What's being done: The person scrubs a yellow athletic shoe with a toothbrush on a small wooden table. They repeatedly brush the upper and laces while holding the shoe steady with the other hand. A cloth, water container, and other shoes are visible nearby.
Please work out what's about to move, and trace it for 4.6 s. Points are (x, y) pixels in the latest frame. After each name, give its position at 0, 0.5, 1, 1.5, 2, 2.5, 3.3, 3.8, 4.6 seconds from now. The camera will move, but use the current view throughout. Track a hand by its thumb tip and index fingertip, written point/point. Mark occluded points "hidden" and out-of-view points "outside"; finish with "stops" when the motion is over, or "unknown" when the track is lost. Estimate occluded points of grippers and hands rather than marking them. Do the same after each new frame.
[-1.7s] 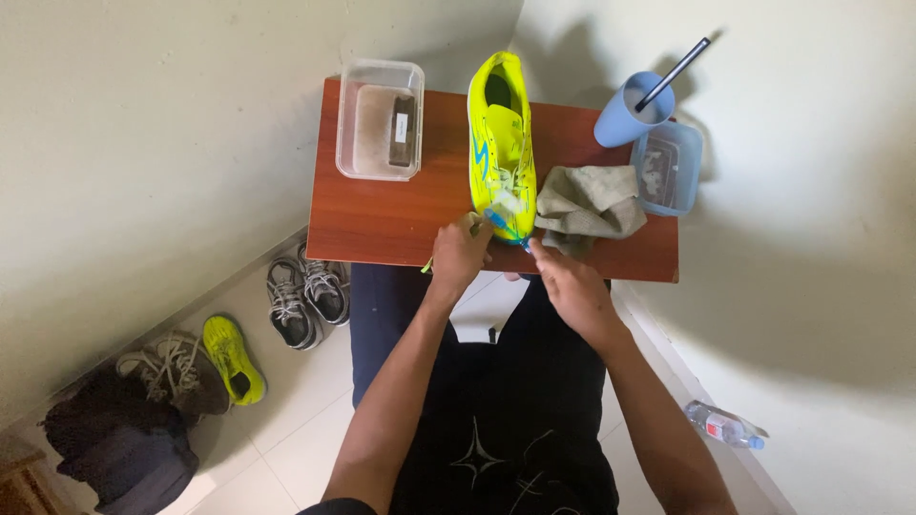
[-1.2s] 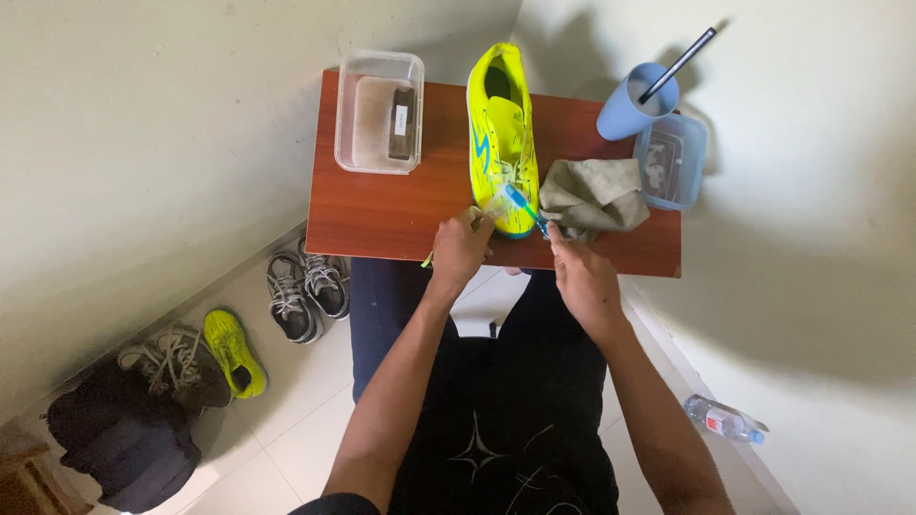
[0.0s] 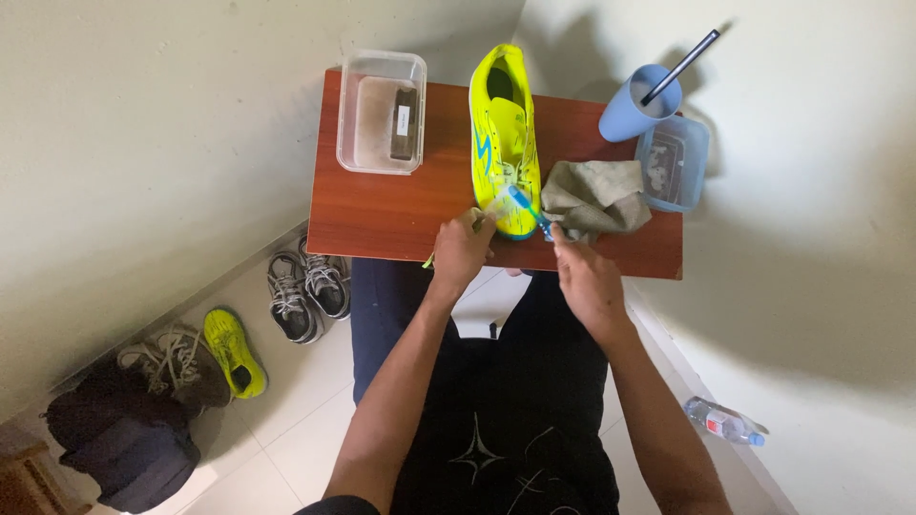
blue toothbrush: (534, 213) (531, 227) (515, 231) (537, 209) (534, 213) (530, 231) (533, 221) (541, 208) (536, 215)
left hand: (496, 222)/(493, 230) (493, 221)/(491, 235) (495, 221)/(491, 232) (484, 225)/(488, 244) (485, 244)/(486, 241) (488, 237)/(491, 240) (493, 230)/(494, 233) stops
right hand: (561, 254)/(551, 227) (557, 262)/(546, 235) (542, 265)/(529, 238) (554, 252)/(555, 224) (561, 250)/(551, 223) (561, 259)/(549, 237) (566, 252)/(551, 226) (570, 245)/(557, 217) (566, 251)/(552, 229)

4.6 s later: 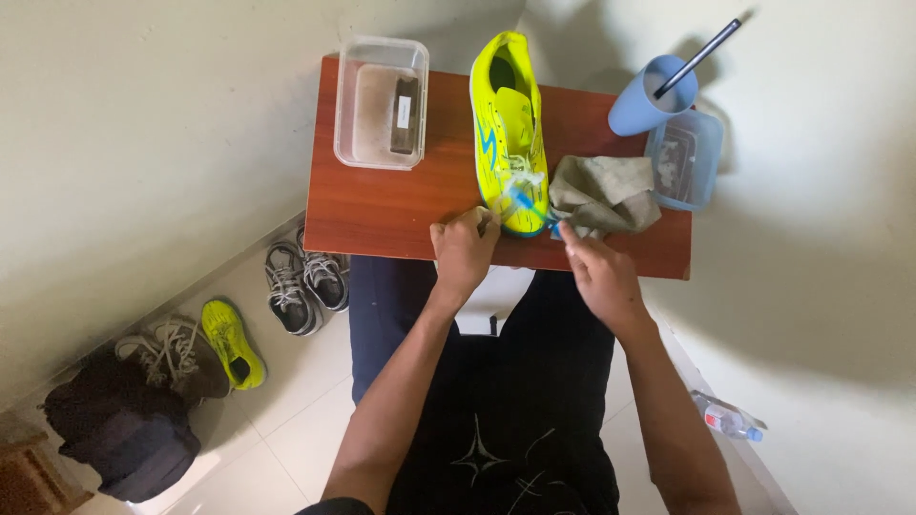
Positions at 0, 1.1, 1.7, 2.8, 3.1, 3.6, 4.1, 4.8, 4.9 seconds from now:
left hand: (495, 222)/(491, 226) (495, 219)/(487, 223) (506, 225)/(492, 222) (503, 220)/(493, 220) (507, 219)/(490, 223) (504, 228)/(470, 211) (505, 228)/(474, 212) (489, 215)/(481, 223) (488, 215)/(478, 222)
right hand: (571, 251)/(558, 228) (575, 250)/(562, 226) (572, 247)/(560, 218) (563, 256)/(548, 228) (580, 245)/(569, 217) (549, 259)/(541, 233) (558, 250)/(548, 224) (562, 247)/(551, 226) (553, 251)/(545, 239)

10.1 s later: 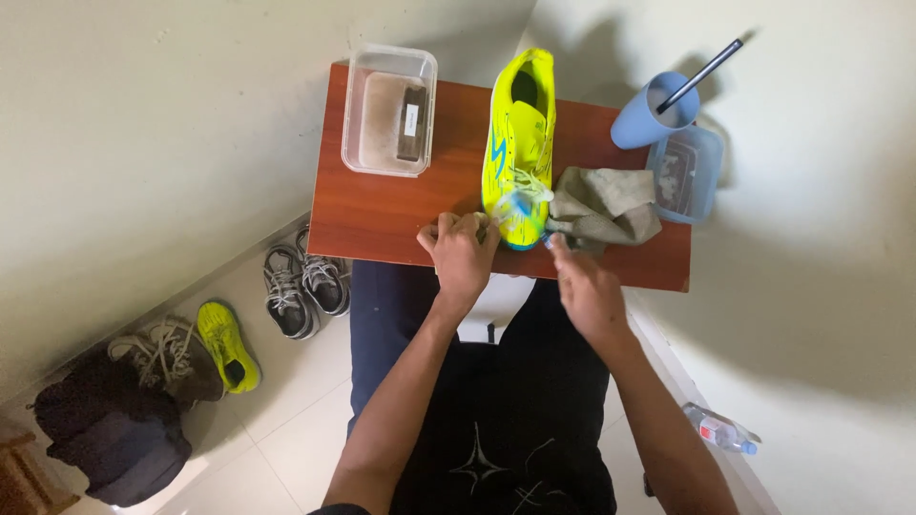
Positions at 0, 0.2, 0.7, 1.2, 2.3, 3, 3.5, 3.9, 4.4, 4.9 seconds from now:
blue toothbrush: (538, 226) (541, 218) (522, 238) (538, 229) (544, 220) (556, 224) (539, 226) (522, 226) (529, 174) (531, 170)
left hand: (491, 222)/(482, 226) (491, 223)/(483, 226) (491, 225)/(483, 225) (493, 224)/(482, 227) (487, 225)/(480, 226) (490, 229)/(483, 231) (498, 247)/(491, 251) (511, 249)/(512, 248) (507, 248)/(511, 247) (504, 238)/(503, 237)
right hand: (560, 266)/(552, 239) (568, 263)/(558, 234) (545, 273)/(533, 248) (558, 271)/(550, 238) (568, 264)/(561, 234) (566, 261)/(567, 239) (546, 259)/(545, 254) (525, 250)/(517, 254) (536, 203)/(520, 203) (535, 201)/(522, 198)

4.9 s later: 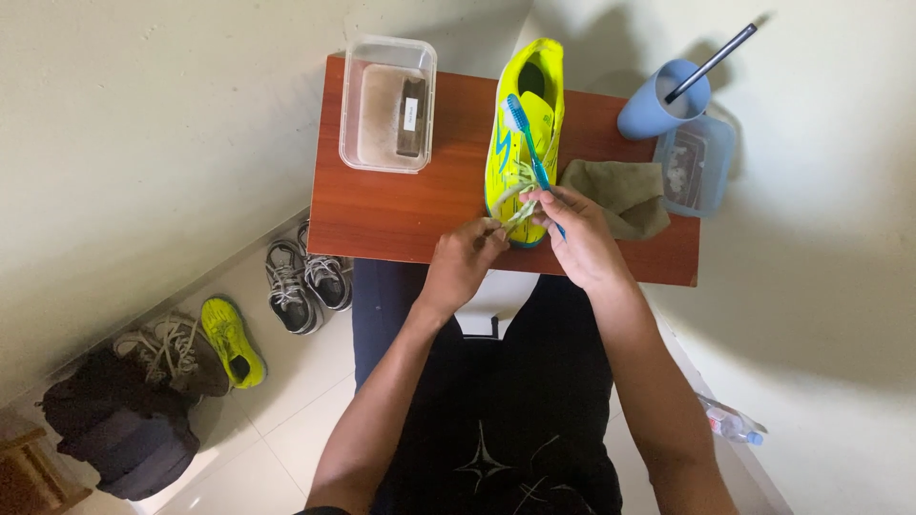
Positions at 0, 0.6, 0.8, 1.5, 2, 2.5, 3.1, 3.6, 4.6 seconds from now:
blue toothbrush: (537, 163) (531, 168) (536, 164) (607, 132) (555, 154) (539, 172) (542, 219) (540, 235) (562, 213)
left hand: (509, 234)/(508, 232) (517, 243)/(519, 239) (508, 246)/(508, 248) (485, 268)/(487, 263) (529, 197)/(548, 196) (516, 228)/(519, 237) (505, 227)/(505, 258) (502, 235)/(506, 256) (510, 231)/(510, 252)
right hand: (541, 194)/(527, 192) (540, 197)/(524, 197) (545, 196)/(530, 197) (605, 166)/(588, 162) (562, 189)/(545, 190) (547, 201)/(544, 199) (569, 238)/(580, 260) (568, 252)/(581, 282) (580, 241)/(591, 259)

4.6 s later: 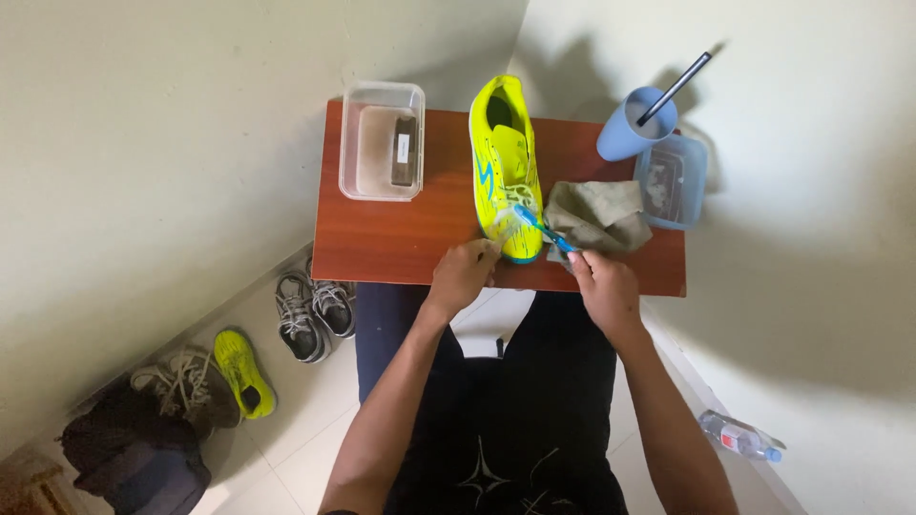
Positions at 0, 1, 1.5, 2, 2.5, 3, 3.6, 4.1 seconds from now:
blue toothbrush: (548, 232) (542, 243) (547, 232) (531, 253) (536, 248) (545, 238) (547, 238) (543, 249)
right hand: (567, 257)/(579, 274) (558, 271)/(567, 281) (565, 258)/(576, 271) (550, 276)/(558, 282) (550, 274)/(558, 283) (562, 263)/(571, 277) (561, 268)/(567, 275) (554, 274)/(565, 283)

